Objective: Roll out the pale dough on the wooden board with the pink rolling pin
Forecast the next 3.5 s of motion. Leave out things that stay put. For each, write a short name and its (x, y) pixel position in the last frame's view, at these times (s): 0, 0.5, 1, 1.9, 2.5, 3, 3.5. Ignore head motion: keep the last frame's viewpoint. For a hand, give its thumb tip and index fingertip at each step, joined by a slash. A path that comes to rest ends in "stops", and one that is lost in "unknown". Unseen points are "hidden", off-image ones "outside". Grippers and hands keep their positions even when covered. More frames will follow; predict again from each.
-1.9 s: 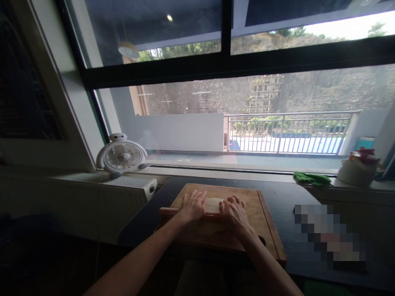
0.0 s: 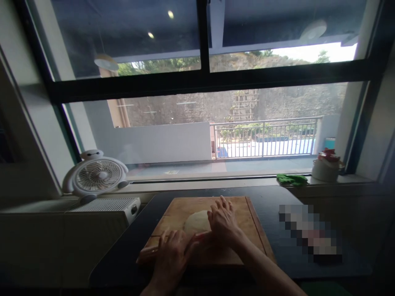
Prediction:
pink rolling pin: (190, 240) (191, 248) (190, 241) (189, 247) (191, 243) (196, 223) (204, 218)
left hand: (194, 243)/(196, 234) (193, 254)/(195, 239) (194, 247)/(195, 232) (196, 250)/(197, 236) (197, 246)/(200, 232) (204, 209)/(204, 210) (208, 209)/(207, 212)
right hand: (211, 211)/(211, 209) (212, 226)/(212, 221) (209, 212)/(210, 210) (212, 221)/(213, 219) (212, 214)/(212, 214) (214, 201)/(214, 203) (225, 213)/(222, 214)

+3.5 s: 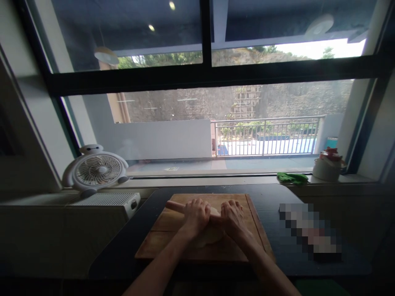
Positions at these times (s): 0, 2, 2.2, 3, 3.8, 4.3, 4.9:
pink rolling pin: (204, 215) (224, 215) (219, 219) (213, 210) (202, 212) (200, 210) (201, 207)
right hand: (225, 211)/(221, 213) (228, 232)/(229, 228) (220, 237)/(220, 225) (228, 220)/(224, 216) (221, 207)/(220, 208) (214, 200)/(216, 203) (211, 198)/(214, 201)

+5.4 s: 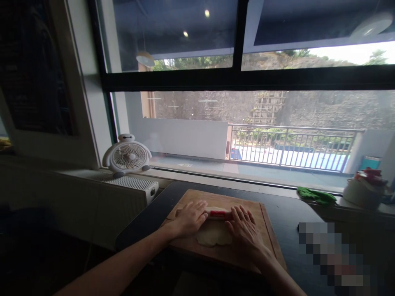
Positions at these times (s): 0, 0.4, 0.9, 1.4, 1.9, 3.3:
pink rolling pin: (214, 214) (212, 203) (211, 211) (210, 204) (210, 207) (205, 207)
left hand: (208, 213)/(209, 204) (208, 192)/(204, 190) (204, 210)/(203, 201) (205, 195)/(201, 191) (204, 202)/(201, 196) (194, 203)/(195, 203)
right hand: (228, 220)/(231, 207) (222, 194)/(224, 198) (225, 214)/(228, 203) (221, 197)/(223, 199) (222, 203)/(224, 199) (211, 201)/(211, 200)

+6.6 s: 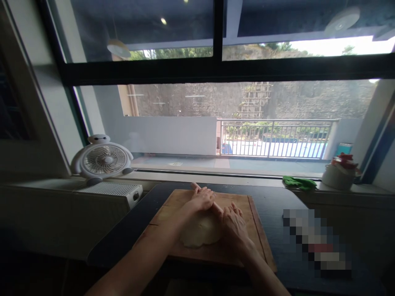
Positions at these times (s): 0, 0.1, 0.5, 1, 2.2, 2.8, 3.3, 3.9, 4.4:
pink rolling pin: (214, 206) (212, 206) (209, 205) (210, 208) (193, 217) (194, 230) (188, 230) (182, 228) (192, 239)
right hand: (222, 212)/(223, 212) (219, 215)/(219, 212) (222, 212)/(222, 205) (217, 217)/(216, 208) (213, 201)/(214, 203) (222, 217)/(223, 207) (211, 207)/(209, 207) (198, 199)/(197, 202) (220, 218)/(218, 216)

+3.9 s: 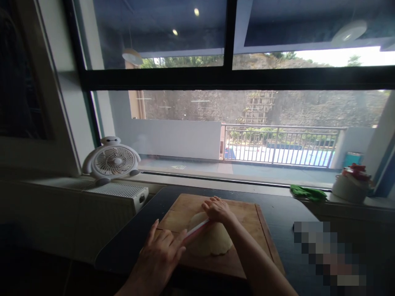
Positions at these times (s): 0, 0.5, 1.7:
pink rolling pin: (190, 234) (201, 247) (199, 238)
left hand: (182, 247)/(189, 233) (181, 261)/(193, 243) (181, 239)/(188, 228)
right hand: (206, 205)/(204, 208) (229, 226)/(225, 224) (226, 234)/(226, 221)

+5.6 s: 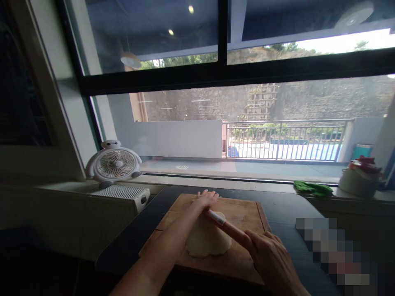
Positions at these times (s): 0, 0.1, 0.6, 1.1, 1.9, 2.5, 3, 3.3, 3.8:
pink rolling pin: (226, 226) (224, 231) (218, 232) (216, 235) (210, 243) (209, 243) (198, 262) (210, 243) (200, 248)
left hand: (217, 197)/(218, 196) (212, 202)/(214, 199) (208, 202)/(207, 196) (199, 210)/(202, 206) unknown
right hand: (250, 238)/(245, 244) (240, 246)/(237, 242) (236, 248)/(232, 244) (236, 258)/(229, 242) (228, 265)/(219, 246) (228, 263)/(224, 253) (219, 286)/(211, 266) (230, 255)/(223, 245) (222, 250)/(223, 257)

